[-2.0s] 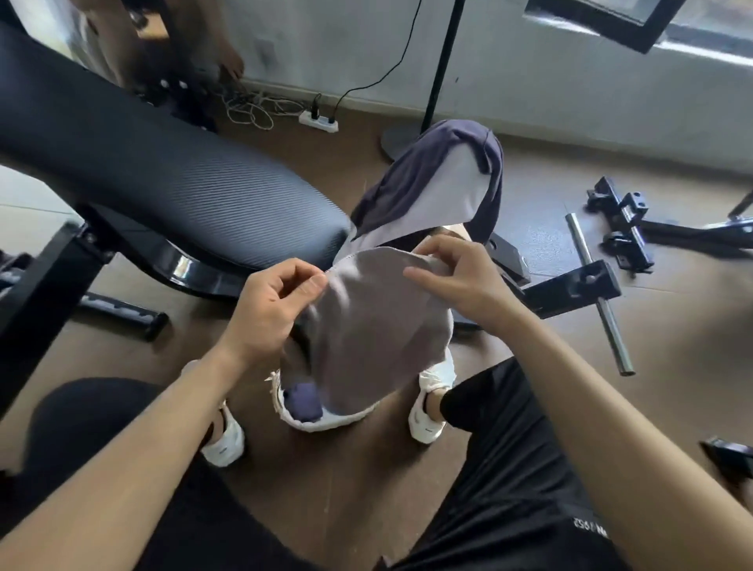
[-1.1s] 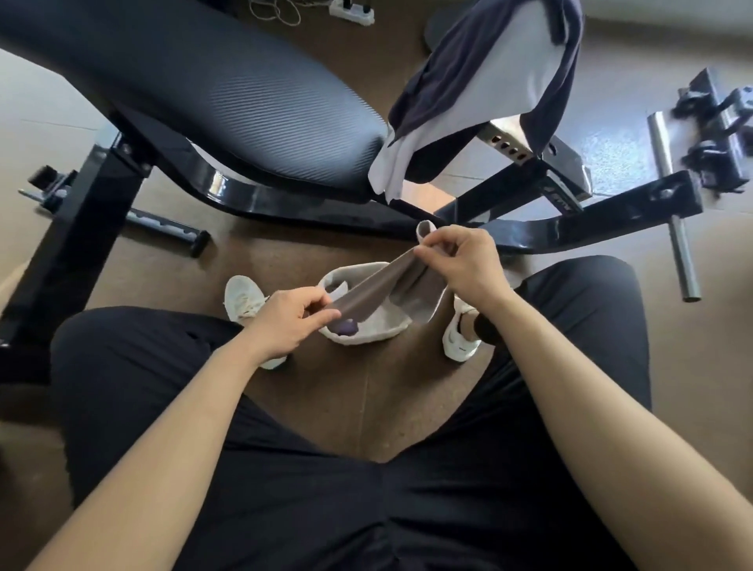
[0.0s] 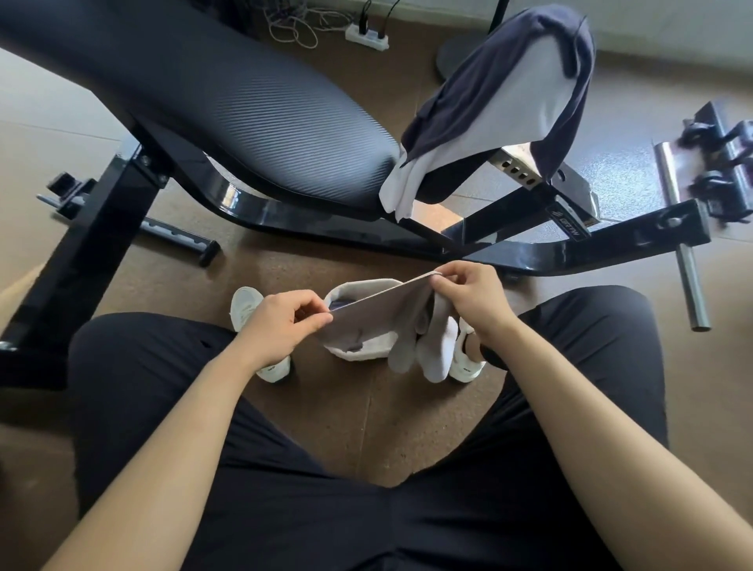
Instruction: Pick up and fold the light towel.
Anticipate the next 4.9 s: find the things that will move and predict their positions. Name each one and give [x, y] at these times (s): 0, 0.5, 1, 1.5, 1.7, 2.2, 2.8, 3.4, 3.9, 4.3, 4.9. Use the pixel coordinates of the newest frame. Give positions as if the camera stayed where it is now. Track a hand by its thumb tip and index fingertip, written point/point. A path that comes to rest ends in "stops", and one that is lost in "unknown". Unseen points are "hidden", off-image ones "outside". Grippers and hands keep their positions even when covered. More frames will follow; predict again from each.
light gray towel: [398, 320] [372, 316] [381, 335] [361, 328] [352, 332] [375, 316] [366, 343] [411, 311] [438, 298] [422, 322] [390, 321]
left hand: [327, 314]/[327, 317] [343, 294]/[347, 285] [362, 310]/[371, 291] [359, 291]/[363, 290] [357, 289]/[364, 288] [362, 305]/[367, 285] [372, 305]/[367, 296] [390, 318]/[383, 317] [378, 350]/[372, 347] [371, 395]/[355, 385] [319, 355]/[312, 354]
right hand: [434, 276]/[429, 282] [416, 289]/[404, 275] [392, 298]/[380, 288] [376, 323]/[379, 283] [367, 313]/[372, 293] [383, 290]/[378, 284] [378, 309]/[373, 298] [430, 273]/[419, 269] [482, 239]/[474, 236] [479, 255]/[472, 254] [464, 266]/[459, 258]

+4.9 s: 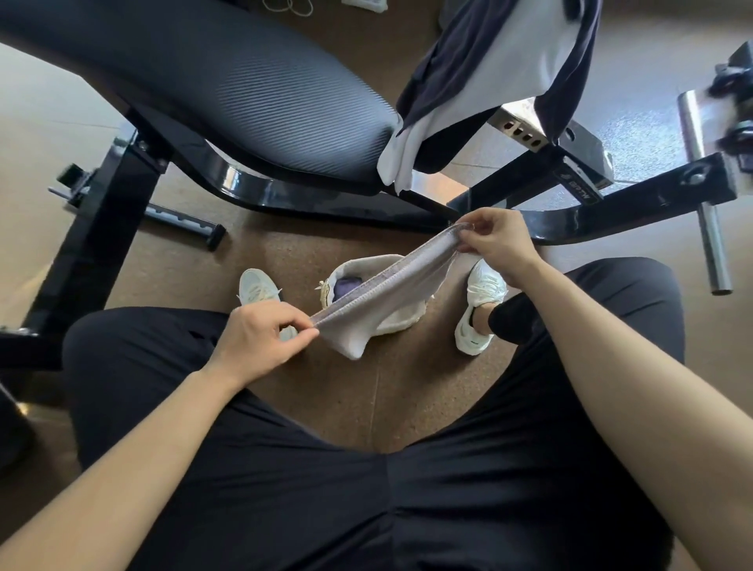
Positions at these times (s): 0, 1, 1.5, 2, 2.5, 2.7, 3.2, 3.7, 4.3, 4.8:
light gray towel: [386, 294] [366, 292] [363, 273] [372, 283] [359, 292] [364, 301] [373, 286] [370, 285] [355, 301] [365, 297]
left hand: [314, 331]/[308, 330] [278, 286]/[281, 284] [276, 252]/[275, 256] [329, 260]/[332, 257] [354, 273]/[359, 256] [347, 288]/[368, 260] [360, 312]/[348, 252] [337, 262]/[338, 252] stops
right hand: [462, 236]/[457, 228] [456, 271]/[455, 269] [448, 238]/[450, 243] [404, 242]/[402, 243] [370, 265]/[368, 255] [365, 275]/[369, 256] [397, 264]/[395, 257] [415, 256]/[413, 251] [373, 276]/[364, 264] [371, 279]/[361, 257]

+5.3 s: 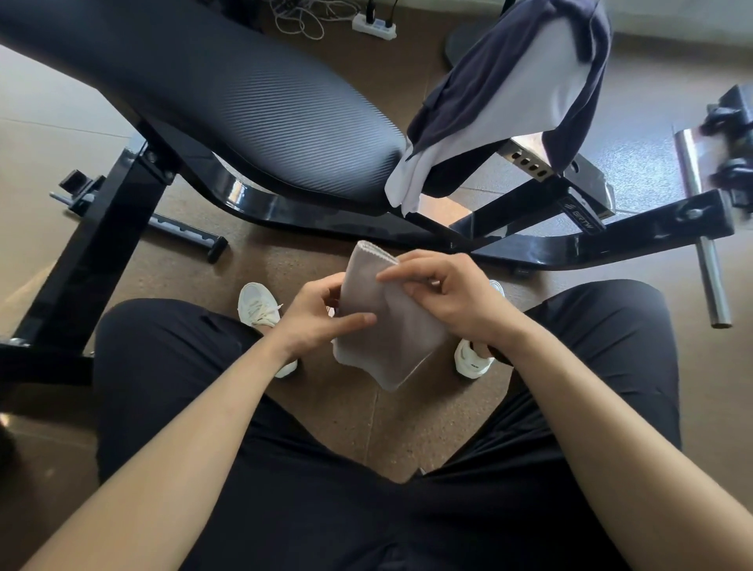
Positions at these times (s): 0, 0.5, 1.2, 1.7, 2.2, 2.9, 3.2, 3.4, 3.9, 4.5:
light gray towel: [386, 318] [423, 286] [471, 274] [421, 309] [426, 291] [391, 293] [374, 307] [372, 311] [404, 314] [381, 308]
left hand: [377, 316]/[373, 285] [364, 337]/[365, 326] [358, 320]/[357, 292] [368, 344]/[372, 338] [365, 335]/[364, 327] [342, 286]/[345, 277] [362, 290]/[360, 280] [362, 290]/[360, 277] [363, 290]/[363, 267] [358, 290]/[353, 279]
right hand: [408, 281]/[381, 278] [500, 243]/[476, 213] [482, 271]/[454, 247] [482, 269]/[460, 243] [518, 251]/[507, 216] [447, 279]/[437, 243] [398, 310]/[378, 275] [385, 316]/[368, 281] [396, 292]/[392, 273] [413, 287]/[411, 267]

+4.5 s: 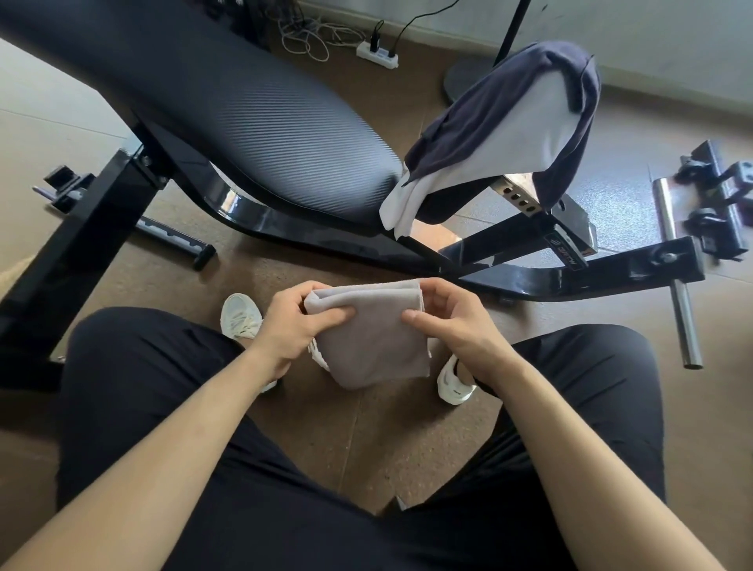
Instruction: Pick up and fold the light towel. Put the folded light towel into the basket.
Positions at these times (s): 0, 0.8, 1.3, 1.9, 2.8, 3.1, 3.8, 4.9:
light gray towel: [371, 332] [369, 325] [371, 318] [379, 300] [382, 312] [378, 315] [368, 317] [360, 331]
left hand: [349, 312]/[345, 301] [363, 311]/[344, 290] [365, 319]/[366, 279] [345, 319]/[344, 282] [370, 341]/[357, 303] [379, 337]/[382, 300] [364, 338]/[360, 317] [362, 356]/[359, 320]
right hand: [404, 313]/[403, 294] [384, 292]/[392, 307] [386, 293]/[384, 294] [420, 279]/[419, 285] [414, 286]/[425, 284] [398, 284]/[414, 287] [375, 323]/[381, 310] [369, 348]/[366, 316]

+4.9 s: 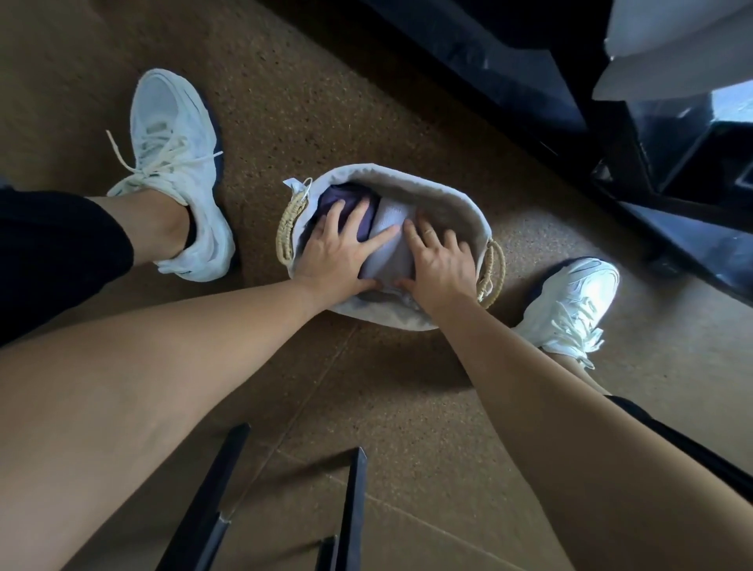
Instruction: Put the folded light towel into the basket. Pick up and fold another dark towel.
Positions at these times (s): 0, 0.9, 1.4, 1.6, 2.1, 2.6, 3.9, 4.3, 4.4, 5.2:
dark purple towel: hidden hidden hidden hidden hidden hidden [307, 395] [399, 382] [393, 392] [333, 533]
left hand: [377, 284]/[394, 220] [346, 287]/[372, 260] unknown
right hand: [392, 277]/[410, 215] [486, 311]/[481, 300] unknown

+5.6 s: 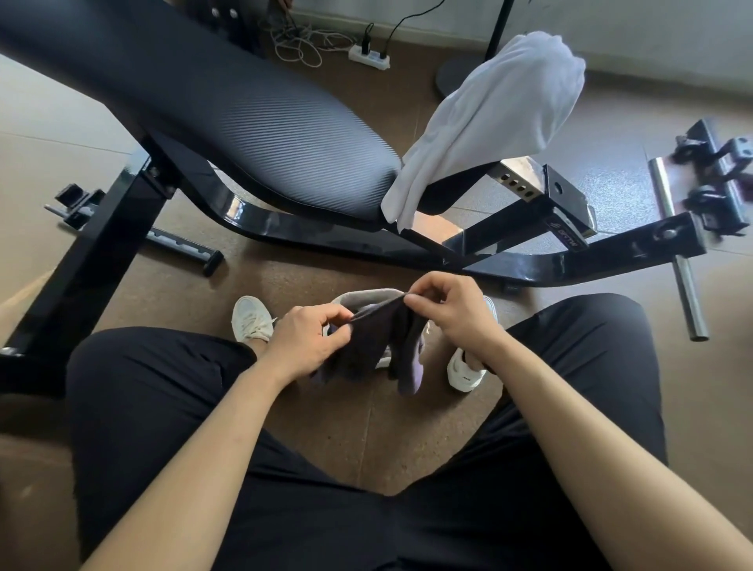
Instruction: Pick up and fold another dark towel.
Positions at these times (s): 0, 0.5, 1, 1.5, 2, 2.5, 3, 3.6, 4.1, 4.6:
dark purple towel: [374, 339] [387, 327] [387, 304] [366, 318] [365, 341] [384, 351] [368, 348] [366, 334] [343, 307] [365, 309]
left hand: [351, 325]/[356, 321] [353, 327]/[356, 313] [319, 288]/[323, 279] [312, 283]/[315, 274] [369, 315]/[373, 304] [379, 324]/[380, 301] [368, 316]/[372, 301] [317, 287]/[323, 277] [244, 271]/[249, 263] [255, 269]/[263, 260]
right hand: [406, 300]/[410, 302] [455, 265]/[456, 271] [472, 262]/[470, 272] [442, 285]/[437, 280] [394, 311]/[387, 303] [383, 314]/[388, 310] [382, 315]/[386, 313] [397, 334]/[402, 322] [434, 307]/[426, 299] [453, 279]/[461, 279]

